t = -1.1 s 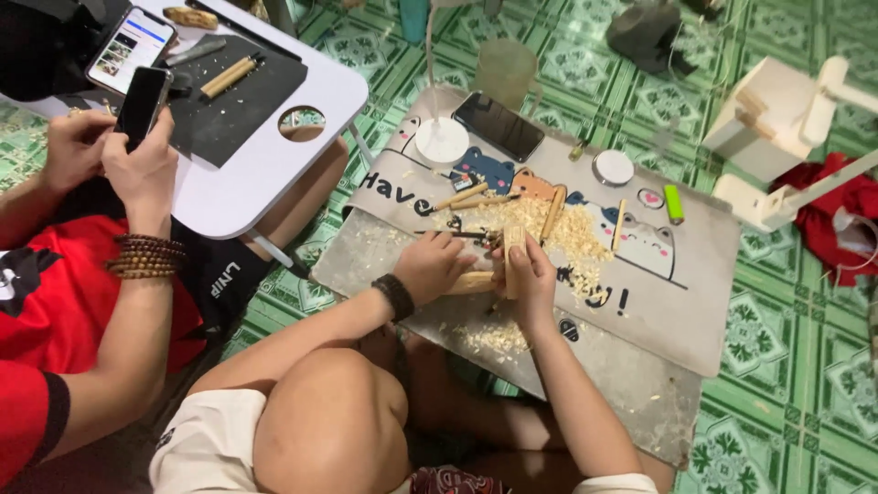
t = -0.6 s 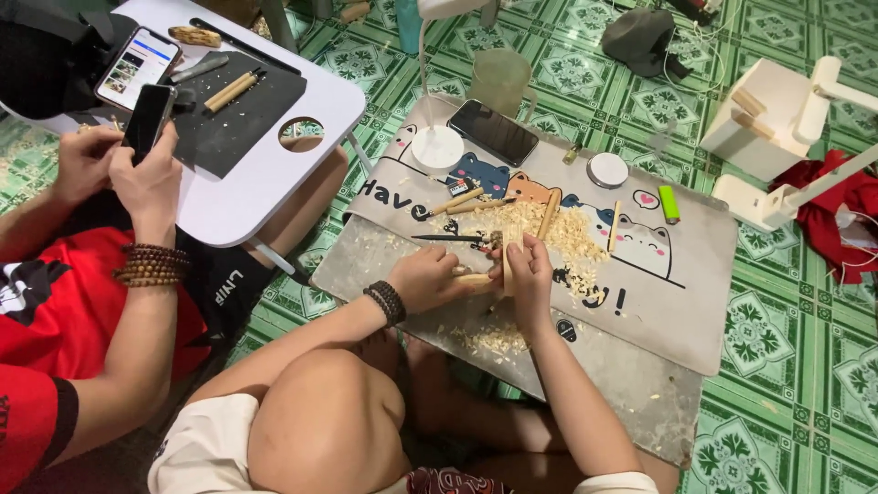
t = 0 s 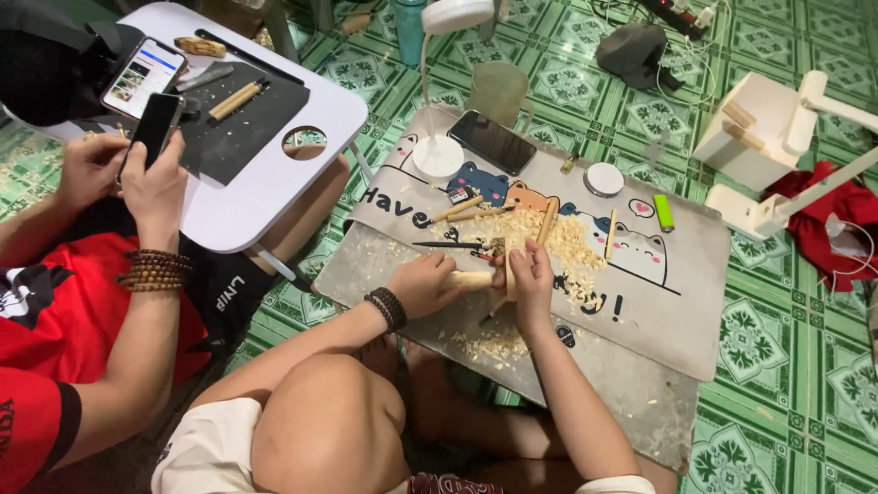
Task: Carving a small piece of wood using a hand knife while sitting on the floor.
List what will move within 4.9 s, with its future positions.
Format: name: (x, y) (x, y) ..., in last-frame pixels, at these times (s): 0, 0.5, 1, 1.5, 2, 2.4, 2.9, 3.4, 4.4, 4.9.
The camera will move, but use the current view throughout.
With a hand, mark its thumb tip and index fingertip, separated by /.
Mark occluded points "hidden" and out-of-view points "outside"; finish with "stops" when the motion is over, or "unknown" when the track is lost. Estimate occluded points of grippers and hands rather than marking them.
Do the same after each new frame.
rectangular wood block: (512, 269) (535, 256) (547, 253) (551, 249) (526, 246) (515, 256) (498, 263) (473, 289) (469, 296) (466, 296)
pale rounded wood piece: (469, 279) (465, 268) (461, 256) (456, 243) stops
carving knife with brown wooden handle: (497, 306) (495, 287) (494, 267) (493, 245) (497, 264) (472, 234) (467, 224) (455, 233) hidden hidden
left hand: (463, 292)/(448, 272) (508, 307)/(494, 290) (501, 304)/(493, 296) (481, 263)/(474, 278) (483, 283)/(485, 293) (467, 248)/(474, 260) (461, 235)/(468, 250) (466, 254)/(465, 252) (471, 283)/(476, 279) (468, 285)/(470, 284)
right hand: (516, 249)/(521, 240) (544, 249)/(550, 244) (556, 244)/(572, 237) (529, 244)/(562, 236) (517, 252)/(536, 235) (494, 258)/(519, 246) (489, 277)/(499, 258) (475, 301)/(470, 281) (473, 285)/(475, 274) (463, 284)/(470, 285)

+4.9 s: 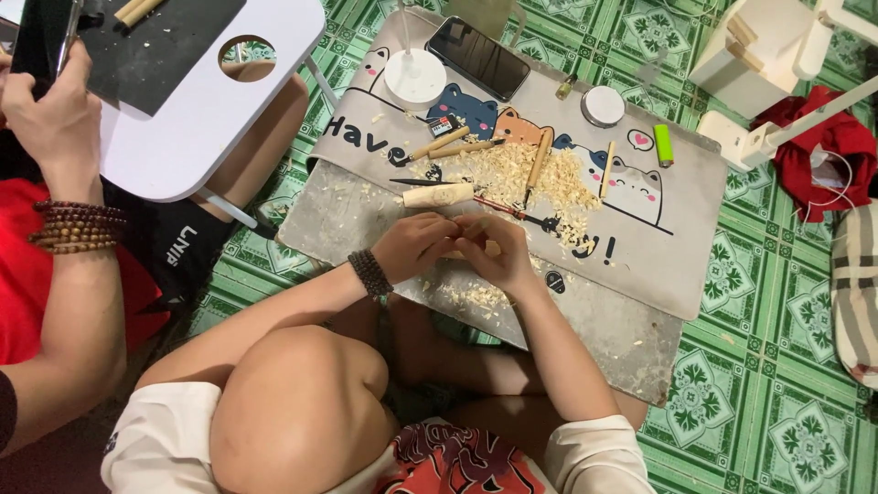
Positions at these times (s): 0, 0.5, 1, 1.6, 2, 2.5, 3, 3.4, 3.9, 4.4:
pale rounded wood piece: (438, 195) (438, 195) (445, 190) (446, 192) (446, 194) (442, 196) (441, 195) (446, 197) (489, 224) (519, 216)
left hand: (456, 238)/(458, 236) (446, 233)/(451, 207) (426, 209)/(438, 188) (430, 213)/(436, 182) (432, 211)/(436, 183) (433, 213)/(434, 184) (431, 214)/(433, 185) (445, 218)/(433, 190) (483, 242)/(495, 203) (480, 251)/(478, 212)
right hand: (452, 239)/(459, 240) (457, 242)/(459, 242) (461, 244)/(458, 240) (461, 243)/(463, 242) (461, 241)/(462, 242) (462, 241)/(467, 246) (461, 241)/(467, 246) (456, 242)/(461, 243) (463, 239)/(461, 250) (469, 253)/(450, 246)

